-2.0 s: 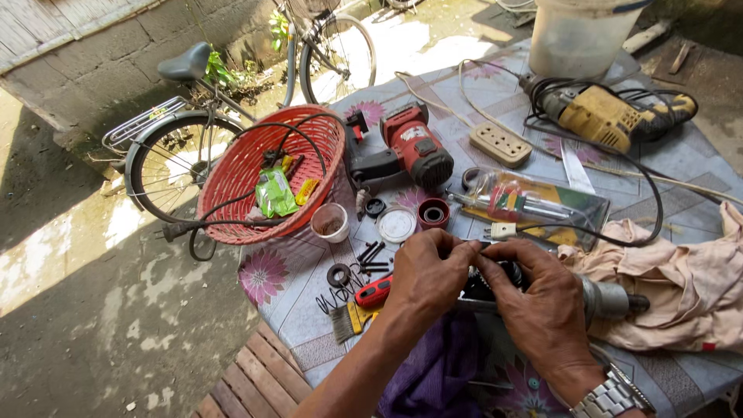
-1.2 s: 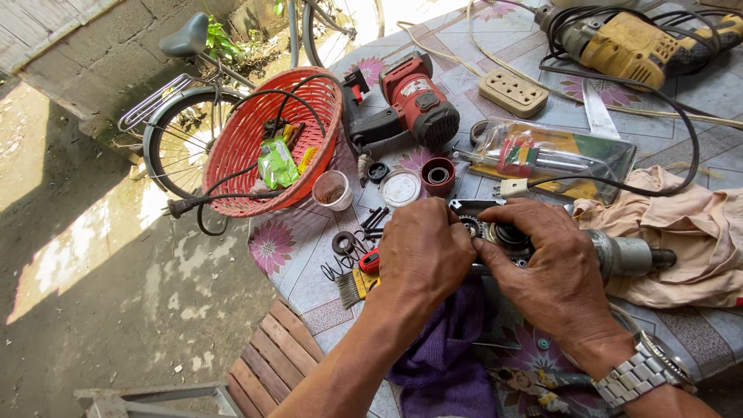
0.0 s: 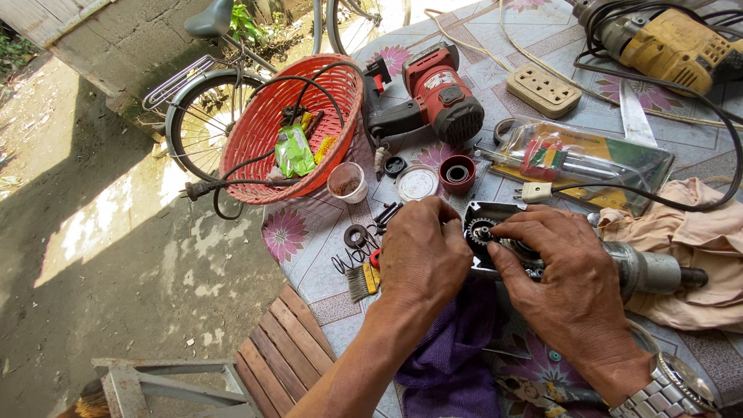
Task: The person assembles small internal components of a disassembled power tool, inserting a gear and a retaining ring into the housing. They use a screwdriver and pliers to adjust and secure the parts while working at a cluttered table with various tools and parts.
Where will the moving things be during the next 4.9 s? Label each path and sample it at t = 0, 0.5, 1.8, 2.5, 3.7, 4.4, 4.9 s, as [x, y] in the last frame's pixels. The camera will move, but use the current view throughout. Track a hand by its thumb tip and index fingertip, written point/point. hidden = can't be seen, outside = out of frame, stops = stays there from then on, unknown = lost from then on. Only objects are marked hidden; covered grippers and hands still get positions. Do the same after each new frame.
grey power tool gear housing: [563, 255] [562, 256] [557, 250] [547, 247] stops
left hand: [455, 223]/[452, 224] [465, 233]/[459, 222] [464, 233]/[453, 219] [465, 230]/[450, 221] [462, 239]/[446, 226] stops
right hand: [493, 251]/[500, 231] [496, 257]/[495, 234] [494, 245]/[501, 218] [483, 223]/[498, 206] [479, 235]/[481, 218] [473, 229]/[486, 214] [482, 231]/[487, 216]

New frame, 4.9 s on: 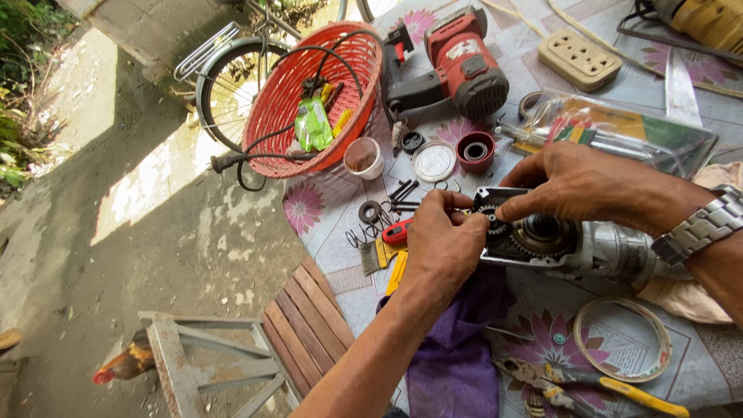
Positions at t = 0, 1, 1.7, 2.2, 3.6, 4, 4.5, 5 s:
right hand: [496, 216]/[506, 199] [499, 214]/[504, 201] [496, 219]/[499, 206] [495, 211]/[504, 198] [501, 221]/[511, 197] [502, 222]/[508, 202] [490, 239]/[505, 205] [483, 238]/[502, 215]

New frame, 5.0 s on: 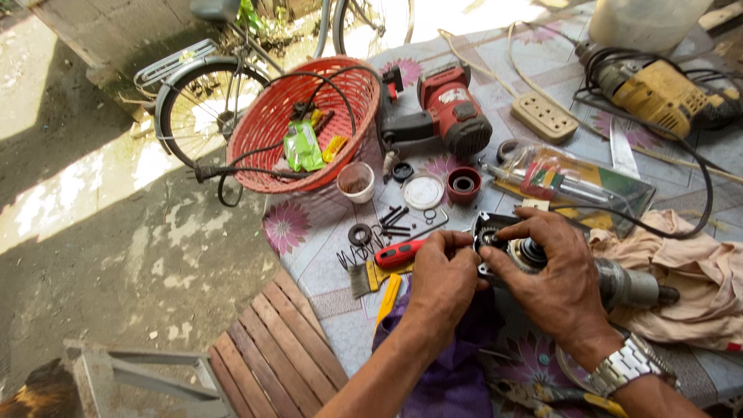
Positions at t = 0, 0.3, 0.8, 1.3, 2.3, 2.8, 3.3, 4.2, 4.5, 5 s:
grey power tool gear housing: [560, 262] [563, 257] [563, 260] [551, 261] [548, 259] [541, 259] [539, 257] [540, 257] [545, 254] [551, 255]
left hand: [477, 250]/[472, 241] [479, 248]/[472, 237] [478, 250]/[472, 244] [453, 251]/[448, 258] [416, 242]/[412, 234] [443, 253]/[440, 253] [426, 315]/[424, 304] [418, 271]/[424, 271] [459, 254]/[466, 242] [473, 237]/[468, 235]
right hand: [489, 257]/[505, 237] [492, 251]/[508, 230] [493, 257]/[512, 239] [508, 245]/[519, 224] [517, 235]/[520, 215] [522, 236]/[520, 217] [527, 232]/[528, 210] [514, 233]/[521, 215] [511, 230]/[514, 215] [512, 231]/[514, 221]

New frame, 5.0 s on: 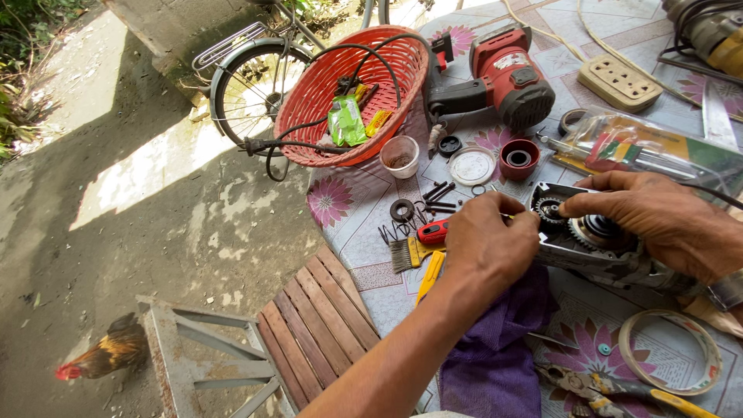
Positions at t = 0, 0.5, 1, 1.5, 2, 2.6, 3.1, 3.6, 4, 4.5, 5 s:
grey power tool gear housing: [615, 238] [617, 241] [615, 241] [612, 239] [608, 244] [604, 244] [616, 236] [615, 235] [612, 243] [608, 240] [598, 247]
left hand: [525, 213]/[518, 213] [536, 204]/[520, 220] [537, 214]/[515, 222] [539, 208]/[517, 208] [532, 216]/[512, 219] [532, 218]/[513, 221] [542, 200]/[528, 202] [544, 198]/[530, 203] [540, 210]/[526, 211] [533, 211]/[520, 213] [513, 225]/[508, 223]
right hand: [570, 211]/[571, 201] [566, 210]/[570, 201] [553, 216]/[569, 202] [558, 209]/[560, 204] [550, 219]/[560, 210] [550, 219]/[561, 212] [568, 204]/[579, 193] [573, 203]/[567, 203] [567, 212]/[566, 213] [562, 218]/[565, 210] [554, 222]/[560, 211]

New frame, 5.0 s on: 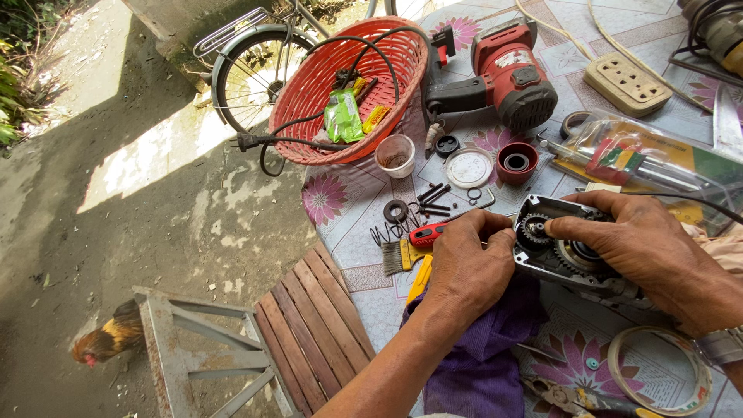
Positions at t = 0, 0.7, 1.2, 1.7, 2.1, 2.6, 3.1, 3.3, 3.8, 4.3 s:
grey power tool gear housing: [598, 255] [579, 246] [573, 232] [573, 236] [573, 241] [577, 250] [603, 258] [611, 262] [618, 267] [618, 261]
purple cloth: [482, 346] [482, 346] [482, 346] [482, 346] [482, 346] [488, 347] [515, 351] stops
left hand: [507, 232]/[504, 228] [457, 276]/[449, 288] [485, 339]/[487, 332] [485, 304]/[446, 272] [451, 312]/[445, 290] [529, 316]/[506, 294] [430, 299]/[449, 284] [432, 309]/[449, 293] [430, 310]/[434, 305] [428, 321]/[437, 308]
right hand: [553, 229]/[561, 216] [557, 219]/[567, 201] [565, 213]/[573, 192] [558, 215]/[569, 198] [553, 218]/[564, 202] [545, 221]/[554, 214] [533, 227]/[548, 210] [518, 232]/[541, 211] [517, 232]/[541, 212] [533, 224]/[551, 209]

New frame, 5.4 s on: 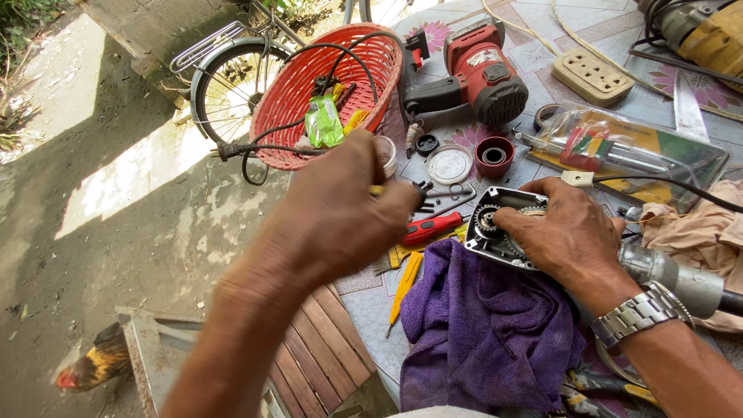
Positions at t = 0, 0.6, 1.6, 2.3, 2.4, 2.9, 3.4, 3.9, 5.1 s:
grey power tool gear housing: [580, 250] [568, 249] [561, 257] [563, 254] [561, 252] [566, 248] [557, 249] [570, 252] [583, 262]
black-handled flat screwdriver: [377, 189] [432, 245] [433, 255] [441, 256] [441, 257] [440, 282] [398, 284] [397, 277] [503, 146]
yellow utility knife: [405, 287] [405, 287] [405, 287] [405, 287] [405, 287] [405, 287] [405, 287] [405, 287] [520, 174]
left hand: [396, 193]/[383, 193] [438, 248]/[430, 242] [429, 261]/[426, 252] [438, 253]/[431, 250] [455, 255]/[434, 254] [455, 297]/[437, 289] [411, 294]/[397, 295] [404, 292]/[388, 281] [540, 171]/[517, 164]
right hand: [495, 218]/[524, 198] [490, 222]/[513, 205] [507, 238]/[515, 215] [515, 232]/[520, 207] [514, 230]/[524, 206] [527, 220]/[531, 197] [526, 223]/[527, 197] [520, 223]/[522, 194] [532, 213]/[513, 196]

